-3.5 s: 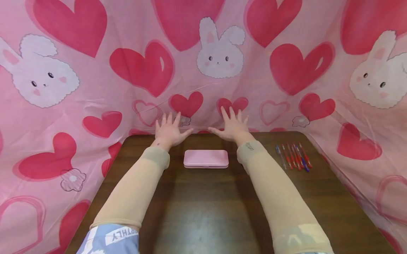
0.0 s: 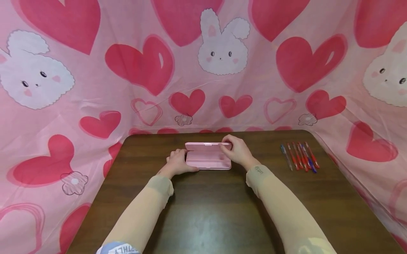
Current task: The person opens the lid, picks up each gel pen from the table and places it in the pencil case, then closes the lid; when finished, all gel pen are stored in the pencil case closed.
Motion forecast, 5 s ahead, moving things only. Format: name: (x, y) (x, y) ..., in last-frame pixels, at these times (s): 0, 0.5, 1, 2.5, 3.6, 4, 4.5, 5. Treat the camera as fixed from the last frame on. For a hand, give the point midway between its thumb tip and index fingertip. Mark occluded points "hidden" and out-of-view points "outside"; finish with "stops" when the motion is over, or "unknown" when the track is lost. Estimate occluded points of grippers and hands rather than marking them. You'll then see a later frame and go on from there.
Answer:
right hand: (221, 145) (222, 136) (222, 133) (225, 128) (285, 131) (309, 143) (320, 157) (316, 161)

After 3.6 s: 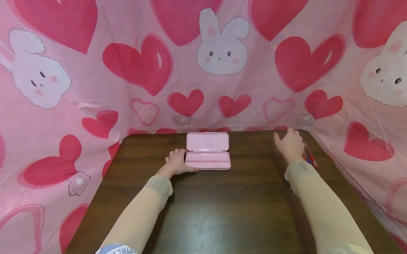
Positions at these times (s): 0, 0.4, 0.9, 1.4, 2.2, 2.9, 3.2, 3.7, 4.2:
red gel pen: (311, 156) (311, 156) (311, 156) (310, 154) (310, 152) (280, 138) (260, 137) (236, 141) (219, 147)
right hand: (284, 131) (307, 143) (318, 156) (315, 160) (315, 157) (284, 142) (266, 141) (241, 144) (224, 150)

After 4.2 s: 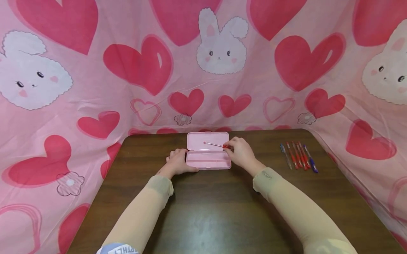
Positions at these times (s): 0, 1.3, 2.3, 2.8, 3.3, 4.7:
red gel pen: (219, 146) (208, 153) stops
right hand: (224, 149) (212, 156) (212, 149) (228, 141) (255, 135) (316, 156)

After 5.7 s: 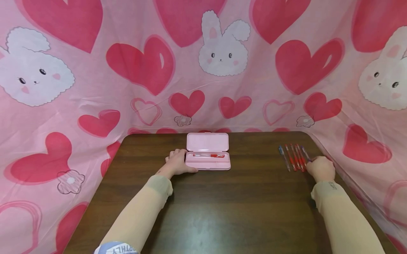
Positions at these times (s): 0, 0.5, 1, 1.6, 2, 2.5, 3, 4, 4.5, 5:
blue gel pen: (308, 157) (298, 150) (272, 142) (247, 141) (231, 144) (213, 150) (209, 153) (207, 157) stops
right hand: (314, 166) (303, 154) (277, 147) (254, 146) (237, 147) (218, 152) (211, 156) (211, 158) (213, 150) (231, 141)

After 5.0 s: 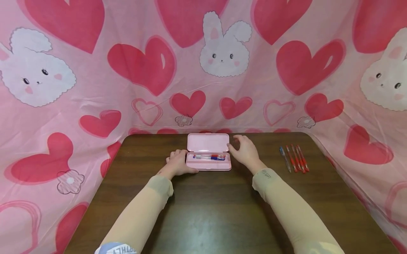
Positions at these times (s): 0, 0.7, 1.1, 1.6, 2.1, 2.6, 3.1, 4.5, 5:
red gel pen: (304, 159) (304, 159) (304, 159) (304, 159) (302, 157) (303, 157) (304, 158) (276, 147) (259, 144)
right hand: (232, 142) (274, 139) (295, 145) (308, 154) (309, 165) (311, 168) (309, 166) (282, 152) (266, 150)

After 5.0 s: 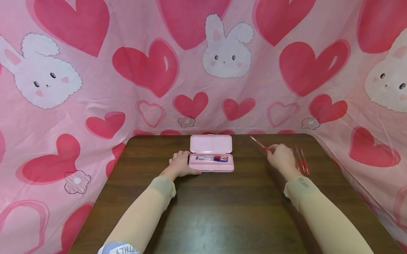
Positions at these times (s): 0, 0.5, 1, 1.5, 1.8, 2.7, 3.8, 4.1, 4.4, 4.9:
red gel pen: (262, 145) (248, 145) (228, 146) (218, 151) (214, 154) (211, 158) stops
right hand: (269, 151) (255, 150) (236, 150) (225, 155) (221, 158) (217, 160) (233, 144) (243, 141) (257, 139) (275, 142)

